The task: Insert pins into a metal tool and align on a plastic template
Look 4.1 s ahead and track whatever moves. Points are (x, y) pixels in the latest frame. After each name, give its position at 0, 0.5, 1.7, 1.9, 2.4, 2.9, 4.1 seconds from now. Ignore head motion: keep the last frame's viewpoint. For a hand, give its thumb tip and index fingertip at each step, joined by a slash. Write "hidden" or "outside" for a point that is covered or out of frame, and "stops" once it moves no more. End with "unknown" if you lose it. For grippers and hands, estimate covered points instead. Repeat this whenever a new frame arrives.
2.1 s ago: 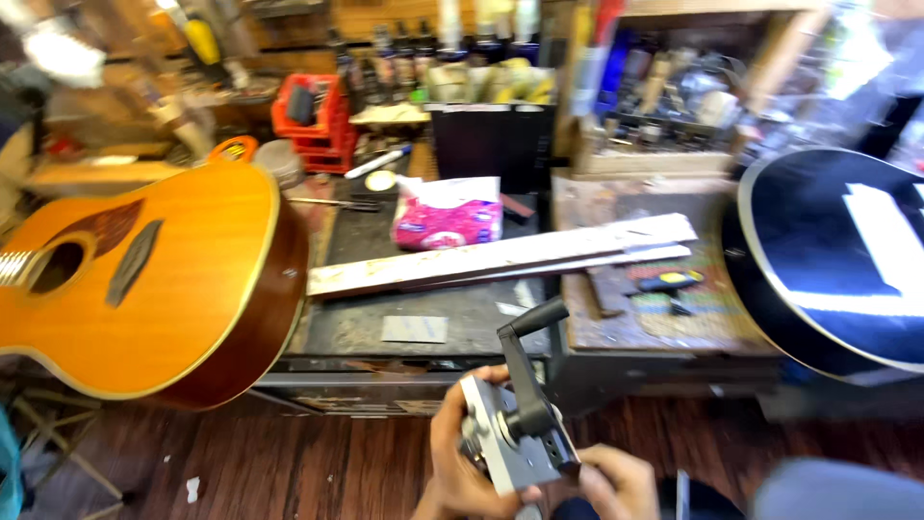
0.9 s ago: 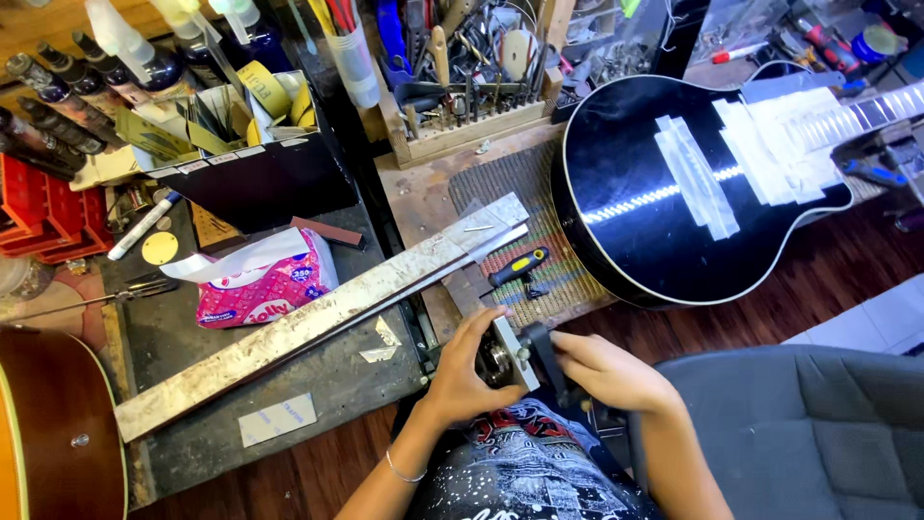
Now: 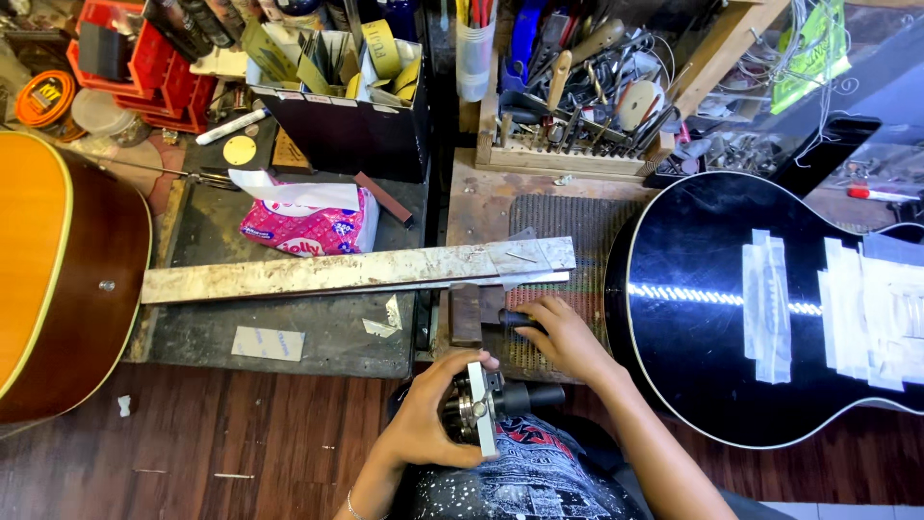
metal fret bender with black crank: (479, 409) (520, 378) (514, 308) stops
hammer with black and yellow handle: (508, 318) (524, 195) (530, 206) stops
short metal fret wire pin: (520, 259) (520, 259) hidden hidden hidden (491, 323) (500, 354)
left hand: (494, 455)/(489, 357) (534, 421)/(533, 330) (517, 354)/(525, 268) (491, 340)/(503, 250) (523, 254)/(516, 253) (487, 341)/(489, 314) (502, 347)/(498, 326)
right hand: (520, 330)/(514, 307) (535, 208)/(530, 190) (556, 344)/(568, 337) (566, 348)/(578, 332) (547, 339)/(552, 316) (539, 345)/(548, 329) (498, 366)/(498, 362)

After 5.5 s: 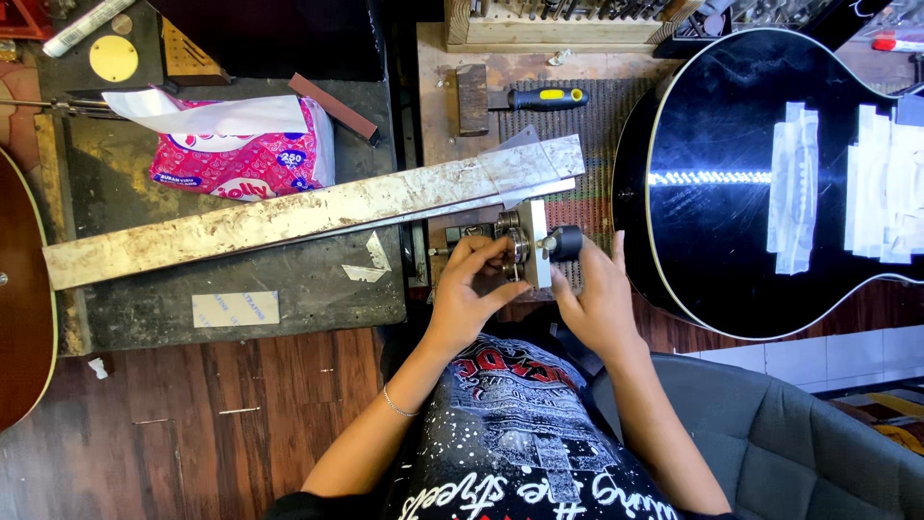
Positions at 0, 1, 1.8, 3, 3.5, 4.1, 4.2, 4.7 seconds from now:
short metal fret wire pin: (515, 264) (514, 259) (510, 253) (511, 255) (513, 253) (516, 248) stops
left hand: (526, 290)/(506, 241) (507, 264)/(512, 238) (520, 281)/(507, 238) (512, 276)/(507, 241) (517, 274)/(507, 234) (515, 268)/(506, 233) (514, 269)/(505, 234) (483, 242)/(505, 237)
right hand: (554, 262)/(567, 230) (562, 258)/(562, 213) (558, 278)/(567, 236) (554, 283)/(562, 225) (550, 280)/(563, 224) stops

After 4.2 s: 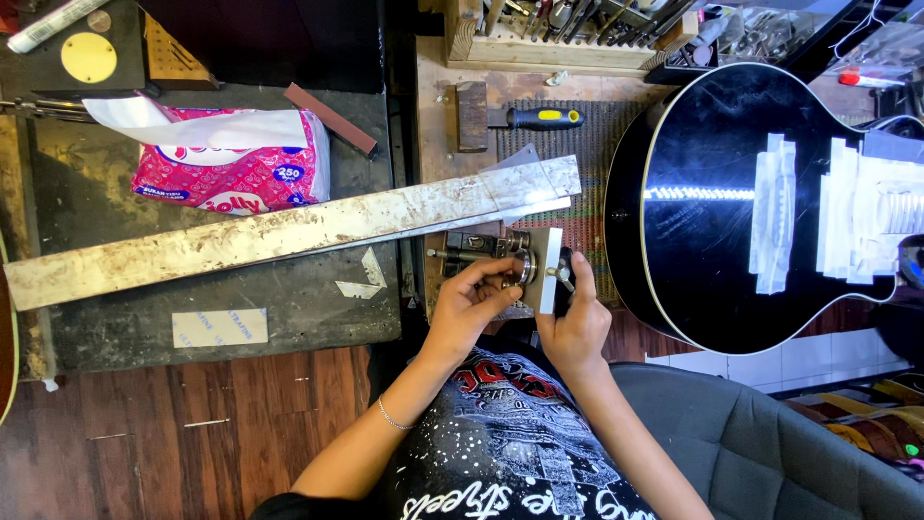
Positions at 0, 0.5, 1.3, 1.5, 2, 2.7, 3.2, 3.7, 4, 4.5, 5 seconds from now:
metal fret bender with black crank: (544, 269) (547, 270) (548, 272) (548, 270) (550, 275) (593, 303) stops
short metal fret wire pin: (521, 269) (523, 269) hidden hidden hidden (551, 210) (581, 181) (621, 186) (669, 219) (664, 271) (688, 292)
clear plastic radius template: (521, 165) (521, 165) (521, 165) (521, 165) (521, 165) (521, 165) (520, 164) (519, 162) (535, 174) (586, 270) (607, 278)
left hand: (520, 292)/(510, 256) (489, 265)/(510, 259) (496, 260)/(516, 259) (493, 260)/(513, 261) (499, 242)/(510, 237) (561, 196)/(554, 194) (588, 154)/(586, 151) (523, 195)/(507, 162) (535, 189)/(505, 175) (591, 299)/(556, 258) (618, 308)/(583, 265)
right hand: (550, 291)/(581, 254) (556, 298)/(580, 248) (552, 295)/(577, 249) (554, 300)/(574, 249) (555, 297)/(577, 250) (630, 255)/(620, 229) (579, 192)/(572, 187) (624, 187)/(614, 182) (671, 220)/(660, 214) (662, 285)/(657, 274) (690, 301)/(688, 288)

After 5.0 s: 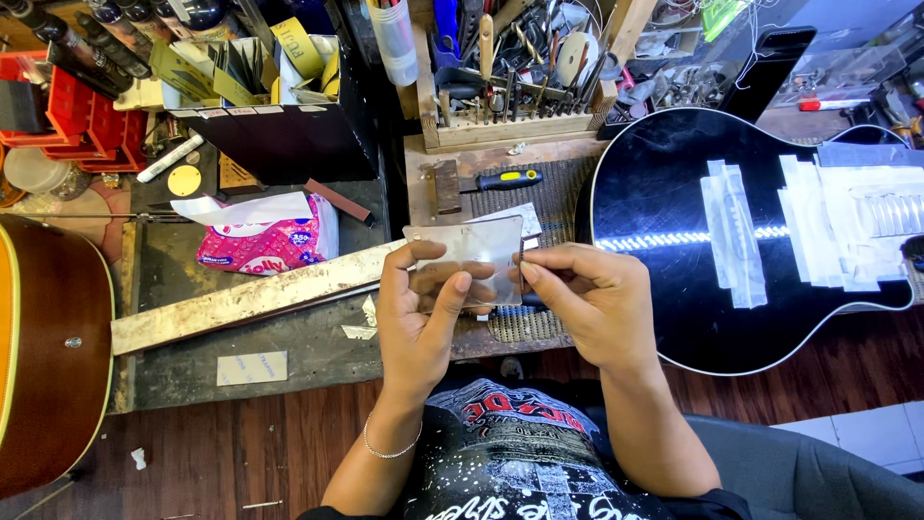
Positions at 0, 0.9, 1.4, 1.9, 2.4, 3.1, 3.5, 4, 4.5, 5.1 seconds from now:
short metal fret wire pin: (521, 263) (528, 265) (494, 281) (492, 289) (497, 293) (506, 270) (552, 240) (514, 267) (483, 278) (463, 279)
clear plastic radius template: (466, 261) (458, 289) (450, 294) (451, 300) (456, 302) (456, 281) (439, 220) (449, 223) stops
left hand: (464, 277)/(442, 252) (452, 300)/(436, 285) (441, 292)/(438, 280) (439, 296)/(436, 288) (446, 297)/(440, 287) (444, 273)/(442, 264) (446, 227)/(424, 207) (446, 226)/(433, 213) (481, 273)/(479, 265) (458, 285)/(458, 284)
right hand: (525, 270)/(520, 260) (536, 270)/(526, 267) (506, 287)/(496, 285) (500, 293)/(492, 288) (506, 292)/(494, 290) (513, 274)/(504, 271) (555, 238)/(552, 239) (518, 261)/(513, 261) (486, 291)/(481, 279) (476, 281)/(472, 279)

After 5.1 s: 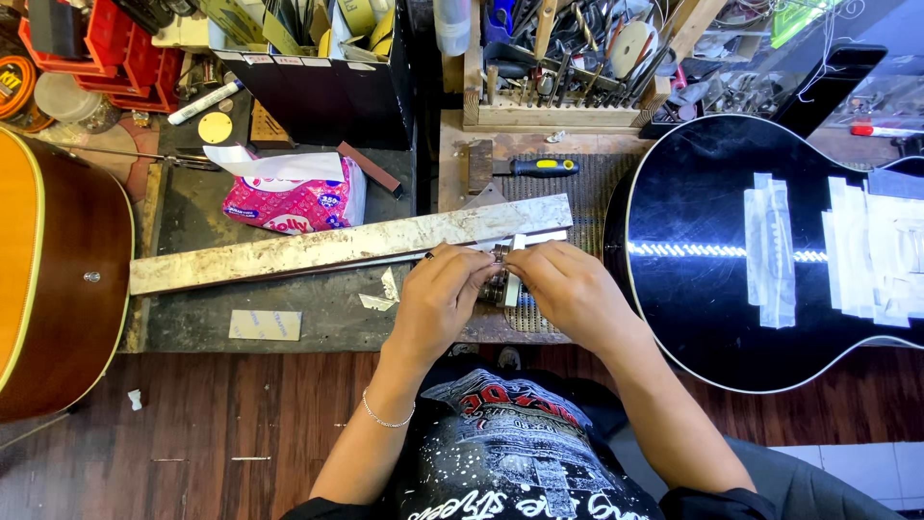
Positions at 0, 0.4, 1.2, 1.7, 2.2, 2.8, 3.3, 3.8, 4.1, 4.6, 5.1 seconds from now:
short metal fret wire pin: (500, 260) (499, 262) (482, 282) (477, 284) (477, 286) (470, 268) (505, 216) (534, 209) (548, 205) (522, 234) (502, 277)
clear plastic radius template: (488, 201) (488, 201) (488, 201) (488, 201) (488, 201) (488, 201) (488, 200) (488, 199) (487, 201) (454, 254) (452, 290)
left hand: (493, 265)/(493, 265) (481, 274)/(487, 273) (462, 293)/(465, 294) (460, 294)/(461, 296) (456, 300)/(460, 302) (455, 273)/(457, 281) (496, 210)/(504, 208) (504, 213)/(478, 168) (502, 228)/(484, 186) (437, 246)/(438, 226) (445, 284)/(439, 265)
right hand: (513, 264)/(508, 261) (520, 272)/(511, 271) (494, 285)/(512, 282) (487, 282)/(510, 286) (488, 285)/(513, 292) (487, 268)/(512, 278) (513, 219)/(506, 223) (547, 205)/(540, 197) (550, 206)/(544, 203) (520, 246)/(524, 237) (504, 292)/(505, 280)

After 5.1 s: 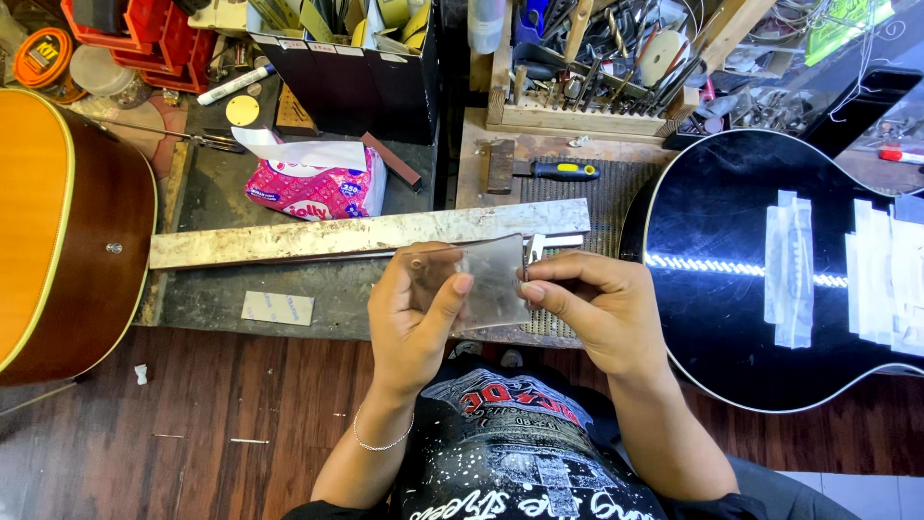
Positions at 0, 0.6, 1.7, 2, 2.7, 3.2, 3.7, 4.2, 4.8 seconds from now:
short metal fret wire pin: (524, 274) (519, 286) (509, 304) (527, 289) (539, 296) (527, 301) (517, 305) (507, 309) (513, 299)
clear plastic radius template: (474, 283) (473, 312) (462, 318) (359, 290) (351, 289) stops
left hand: (467, 277)/(462, 257) (486, 321)/(471, 293) (473, 323)/(474, 307) (366, 287)/(360, 278) (451, 288)/(448, 263) (461, 295)/(494, 298) (457, 286)/(475, 279) (512, 304)/(508, 287) (511, 301)/(513, 278)
right hand: (526, 290)/(527, 277) (527, 288)/(526, 282) (515, 306)/(511, 305) (530, 288)/(526, 287) (540, 293)/(534, 289) (531, 285)/(538, 264) (545, 270)/(544, 253) (501, 334)/(500, 341) (506, 314)/(505, 323)

